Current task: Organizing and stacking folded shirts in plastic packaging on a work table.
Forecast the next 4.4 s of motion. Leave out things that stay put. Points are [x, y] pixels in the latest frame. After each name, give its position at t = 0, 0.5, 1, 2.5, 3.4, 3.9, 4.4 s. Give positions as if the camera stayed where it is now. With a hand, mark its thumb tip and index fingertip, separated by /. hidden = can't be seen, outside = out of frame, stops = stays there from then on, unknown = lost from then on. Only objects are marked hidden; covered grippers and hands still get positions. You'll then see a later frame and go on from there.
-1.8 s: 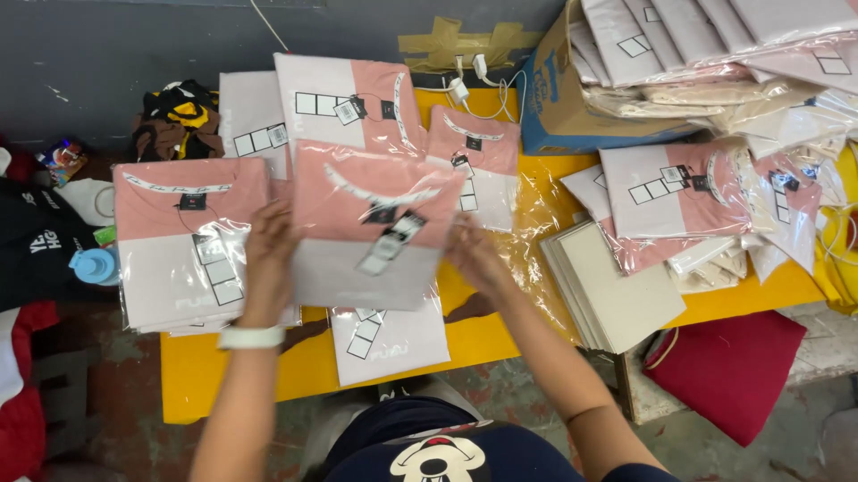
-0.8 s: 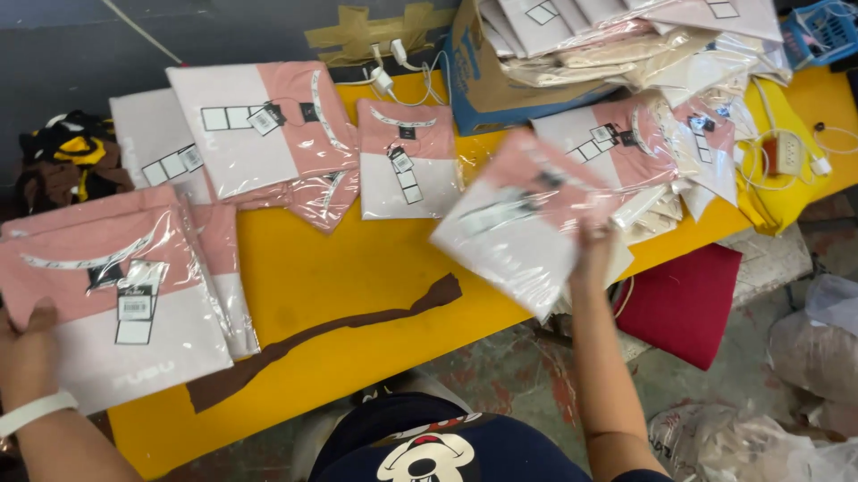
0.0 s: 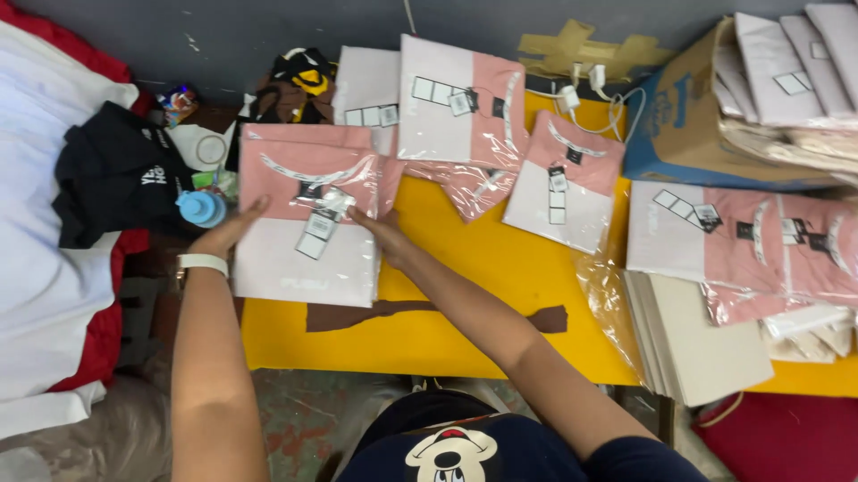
pink and white shirt in plastic bag: [308, 222] [305, 242] [332, 247] [494, 276] [604, 225] hidden hidden
pink and white shirt in plastic bag: hidden hidden hidden hidden [496, 292] [578, 256] [617, 227]
pink and white shirt in plastic bag: hidden hidden hidden hidden hidden [447, 284] [462, 272]
left hand: [270, 193]/[249, 199] [271, 219]/[237, 202] [309, 251]/[276, 205] [452, 281]/[447, 271] [463, 299]/[440, 261] [482, 267]/[468, 231] [427, 286]/[408, 258]
right hand: [346, 206]/[378, 203] [330, 217]/[359, 198] [359, 243]/[360, 198] [533, 289]/[543, 281] [510, 283]/[530, 273] [595, 257]/[614, 234] [543, 272]/[564, 260]

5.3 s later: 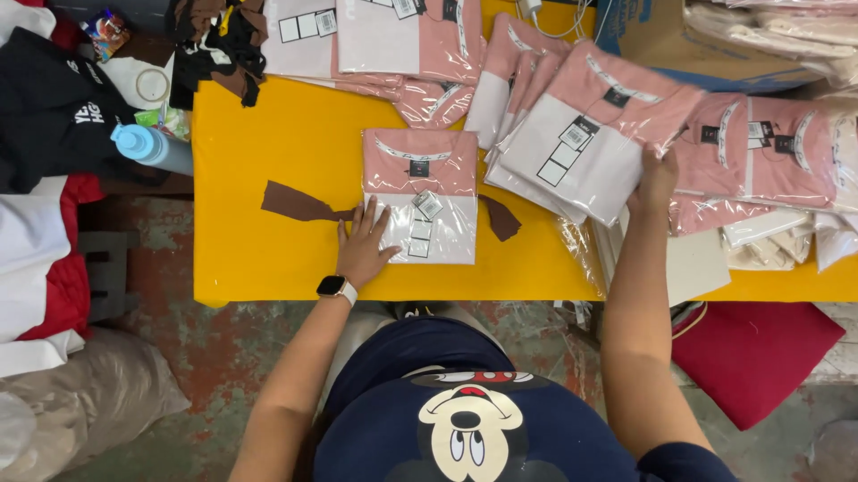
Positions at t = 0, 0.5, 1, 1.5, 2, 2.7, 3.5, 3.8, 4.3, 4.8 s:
pink and white shirt in plastic bag: [597, 131] [585, 136] [585, 136] [588, 143] [591, 135] [436, 208] [421, 203] stops
left hand: [399, 245]/[390, 209] [420, 211]/[408, 176] [423, 213]/[419, 179] [400, 232]/[393, 201] [399, 240]/[391, 218] [387, 243]/[374, 221] [382, 254]/[367, 231] [409, 217]/[393, 182] [418, 212]/[416, 175] [420, 213]/[414, 180]
right hand: [648, 139]/[652, 143] [435, 206]/[431, 174] [424, 207]/[420, 176] [516, 198]/[555, 159] [584, 209]/[587, 169] [482, 241]/[492, 219] [466, 238]/[481, 212] [434, 208]/[431, 179] [422, 208]/[416, 177] [423, 210]/[418, 179]

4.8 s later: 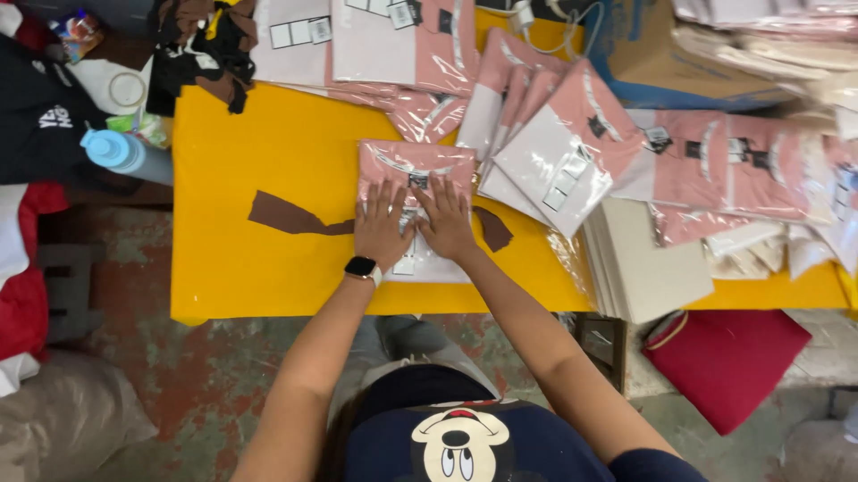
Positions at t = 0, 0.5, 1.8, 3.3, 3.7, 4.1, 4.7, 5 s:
pink and white shirt in plastic bag: [567, 147] [575, 147] [418, 213] hidden hidden hidden hidden hidden
pink and white shirt in plastic bag: hidden hidden [555, 152] [437, 231] [430, 228] [412, 211] [408, 195] [408, 183]
left hand: [413, 221]/[407, 187] [373, 224]/[366, 202] [414, 219]/[409, 181] [401, 222]/[401, 194] [380, 237]/[366, 221] [363, 232]/[356, 205] [406, 196]/[401, 156] [405, 199]/[400, 157]
right hand: [416, 218]/[411, 186] [569, 188]/[607, 195] [432, 207]/[434, 172] [481, 244]/[494, 230] [467, 250]/[482, 232] [451, 227]/[479, 200] [415, 191]/[414, 157] [412, 191]/[412, 158]

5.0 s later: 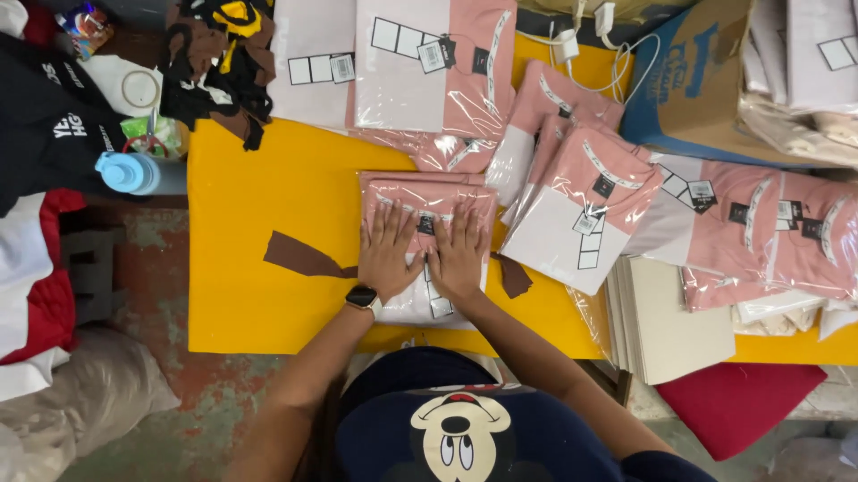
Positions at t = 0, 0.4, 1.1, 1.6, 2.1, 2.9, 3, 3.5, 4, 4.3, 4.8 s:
pink and white shirt in plastic bag: [426, 250] [424, 264] [432, 274] [248, 362] [271, 273] [248, 229] [246, 226] [235, 235] [255, 233] [262, 225] [176, 282]
left hand: [422, 249]/[419, 210] [421, 248]/[418, 211] [392, 267]/[371, 246] [241, 363]/[273, 349] [234, 277]/[231, 242] [255, 211]/[265, 179] [253, 211]/[266, 179] [312, 273]/[306, 248] [345, 245]/[364, 234] [356, 221]/[362, 222] [165, 304]/[166, 294]
right hand: [430, 245]/[432, 212] [429, 245]/[431, 212] [475, 297]/[493, 273] [405, 312]/[406, 279] [332, 216]/[329, 199] [333, 306]/[334, 307] [372, 309]/[371, 308] [314, 351]/[322, 320] [312, 368]/[338, 347] [324, 356]/[332, 353] [315, 363]/[312, 371]

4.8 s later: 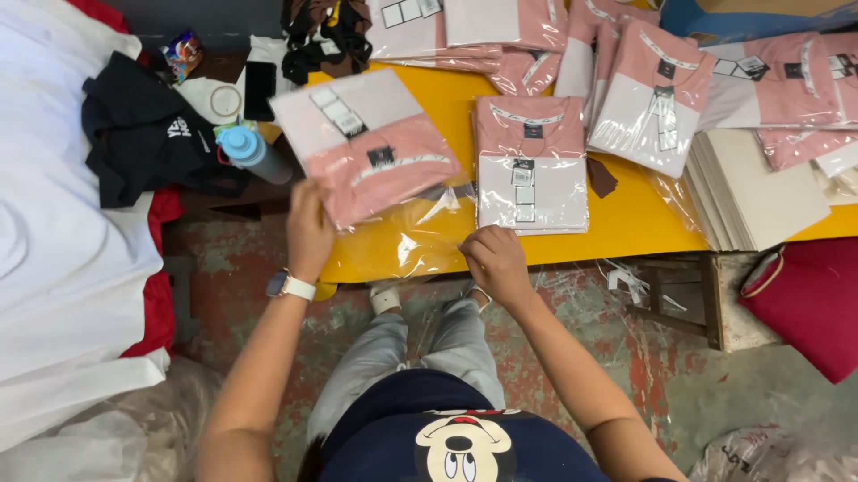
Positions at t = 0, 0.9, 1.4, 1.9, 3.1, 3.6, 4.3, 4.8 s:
pink and white shirt in plastic bag: [365, 147] [355, 159] [358, 154] [358, 164] [367, 165] stops
left hand: [328, 208]/[332, 195] [447, 249]/[445, 256] [389, 237]/[383, 218] [344, 230]/[329, 219] [349, 228]/[331, 220] [351, 229]/[332, 221] stops
right hand: [465, 247]/[464, 252] [387, 231]/[370, 215] [374, 243]/[368, 222] [388, 228]/[369, 213] [396, 229]/[392, 209] [388, 230]/[395, 204] [389, 236]/[370, 231] [390, 250]/[372, 252]

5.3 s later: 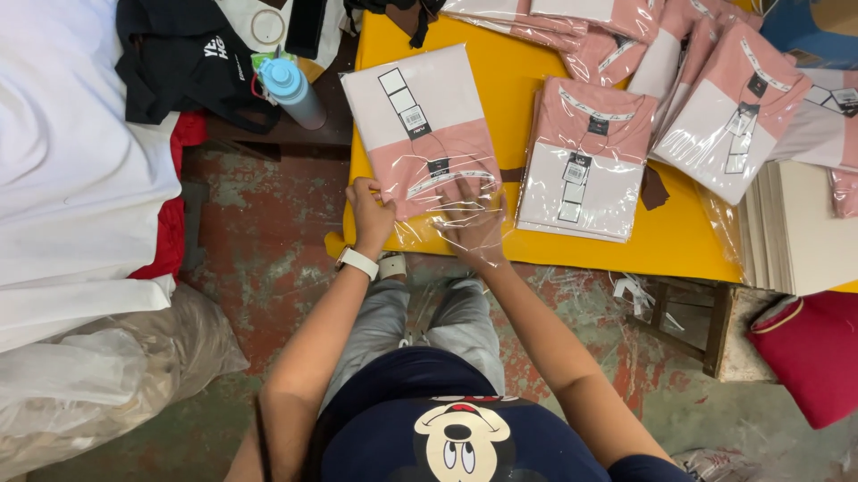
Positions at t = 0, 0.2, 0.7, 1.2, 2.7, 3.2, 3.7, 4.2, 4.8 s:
pink and white shirt in plastic bag: [421, 130] [420, 130] [404, 132] [404, 176] [405, 219] [417, 205] [463, 57] [441, 99] [445, 105]
left hand: [396, 204]/[378, 187] [394, 204]/[379, 189] [386, 211]/[371, 203] [392, 185]/[397, 157] [382, 141]/[368, 137] [374, 125]/[375, 127] [388, 120]/[388, 118] [420, 194]/[432, 172] [446, 192]/[460, 172]
right hand: [436, 222]/[435, 189] [437, 224]/[437, 190] [496, 242]/[486, 232] [510, 260]/[497, 260] [477, 176]/[482, 172] [495, 154]/[493, 159] [535, 137]/[536, 140] [466, 226]/[454, 217] [458, 233]/[453, 218]

